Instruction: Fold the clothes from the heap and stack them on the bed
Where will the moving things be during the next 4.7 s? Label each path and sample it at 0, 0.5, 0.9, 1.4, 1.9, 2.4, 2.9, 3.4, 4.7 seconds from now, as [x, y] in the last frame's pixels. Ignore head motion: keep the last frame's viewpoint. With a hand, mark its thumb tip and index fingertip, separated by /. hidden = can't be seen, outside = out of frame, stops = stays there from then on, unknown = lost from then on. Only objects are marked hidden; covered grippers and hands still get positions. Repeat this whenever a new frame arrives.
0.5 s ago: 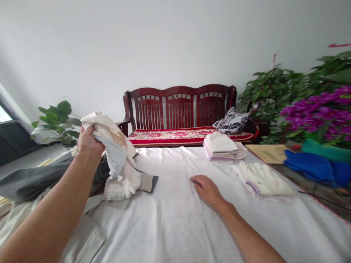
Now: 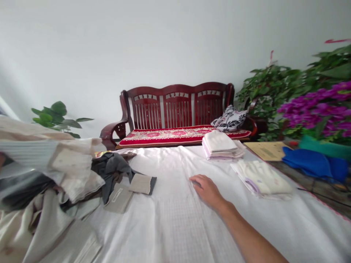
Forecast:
bunch of white and pale blue clothes: [89, 167] [68, 178] stops
gray pants with beige cuffs: [114, 172] [114, 172] [121, 173] [175, 188] [175, 186] [183, 184] [188, 177] [199, 184] [195, 194]
right hand: [196, 185]/[189, 180] [196, 185]/[189, 179] [197, 185]/[188, 180] [204, 172]/[198, 170] [203, 178]/[201, 179] [200, 180]/[194, 182] [195, 180]/[189, 180] [220, 168]/[217, 164] [225, 169]/[223, 167]

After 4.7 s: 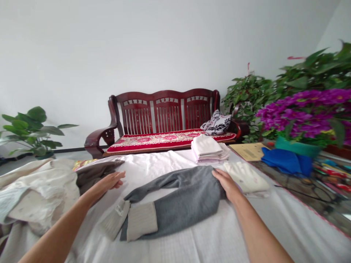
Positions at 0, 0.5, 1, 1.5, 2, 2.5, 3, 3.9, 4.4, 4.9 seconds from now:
gray pants with beige cuffs: [184, 199] [188, 196] [186, 198] [174, 203] [180, 196] [181, 196] [182, 196] [181, 191] [170, 177] [167, 180]
left hand: [128, 174]/[125, 179] [124, 176]/[125, 174] [138, 209]/[136, 208] [114, 203]/[105, 209] [117, 180]/[116, 180] [124, 195]/[123, 196] [137, 219]/[140, 216] unknown
right hand: [211, 171]/[210, 170] [215, 170]/[212, 163] [211, 173]/[208, 169] [206, 179]/[205, 183] [211, 170]/[210, 167] unknown

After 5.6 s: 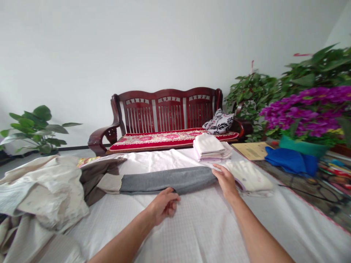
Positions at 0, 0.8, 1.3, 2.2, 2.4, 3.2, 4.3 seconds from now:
bunch of white and pale blue clothes: [45, 190] [45, 190] [45, 190] [45, 190] [45, 190] [45, 190] [26, 188]
gray pants with beige cuffs: [167, 180] [168, 186] [164, 187] stops
left hand: [180, 195]/[175, 191] [113, 180]/[115, 174] [119, 185]/[121, 179] [102, 201]/[110, 195] [102, 198]/[105, 195] [98, 200]/[97, 200] [76, 205]/[88, 191]
right hand: [212, 169]/[212, 164] [216, 175]/[217, 167] [205, 172]/[196, 166] [221, 182]/[212, 177] [215, 175]/[207, 171] [216, 184]/[205, 178] [218, 184]/[207, 180]

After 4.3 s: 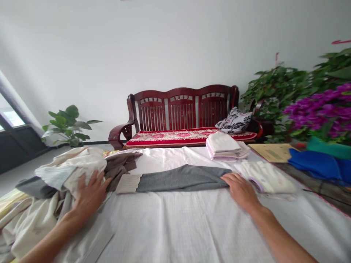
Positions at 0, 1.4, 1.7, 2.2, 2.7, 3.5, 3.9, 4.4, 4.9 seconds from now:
left hand: [103, 189]/[111, 179] [126, 179]/[121, 171] [126, 179]/[120, 172] [124, 176]/[121, 170] [186, 188]/[189, 186] [172, 181]/[174, 181] [137, 177]/[133, 173] [126, 180]/[130, 172] [161, 184]/[164, 174]
right hand: [233, 183]/[220, 178] [257, 186]/[244, 171] [263, 183]/[250, 170] [239, 185]/[227, 178] [236, 182]/[228, 178] [244, 181]/[231, 177] [218, 188]/[209, 185] [221, 186]/[214, 187] [224, 184]/[217, 173]

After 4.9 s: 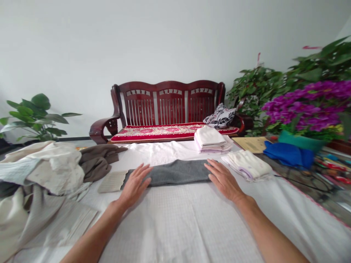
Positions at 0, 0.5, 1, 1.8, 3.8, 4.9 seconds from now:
left hand: [149, 179]/[153, 169] [151, 181]/[155, 187] [164, 195]/[170, 181] [184, 181]/[183, 166] [114, 168]/[115, 172] [116, 169]/[117, 172]
right hand: [210, 175]/[204, 165] [212, 170]/[208, 169] [197, 182]/[193, 171] [198, 174]/[200, 163] [195, 176]/[193, 167] [195, 175]/[192, 167]

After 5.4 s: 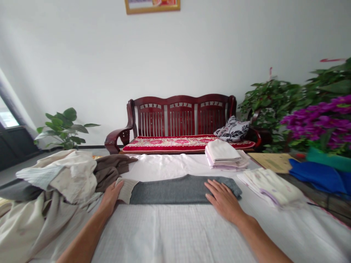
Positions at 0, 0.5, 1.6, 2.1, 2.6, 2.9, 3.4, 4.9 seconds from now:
gray pants with beige cuffs: [178, 191] [176, 192] [194, 189] [198, 189] [197, 190] [193, 191] [195, 189] [199, 190]
left hand: [125, 181]/[126, 183] [121, 178]/[123, 179] [185, 181]/[180, 175] [186, 189]/[187, 179] [180, 185]/[182, 175] [162, 176]/[162, 167] [166, 173]/[167, 166] [181, 182]/[181, 184]
right hand: [207, 194]/[204, 184] [207, 194]/[204, 184] [209, 193]/[205, 186] [209, 193]/[204, 186] [205, 188]/[203, 190] [188, 181]/[192, 188] [204, 176]/[205, 168] [212, 189]/[214, 179]

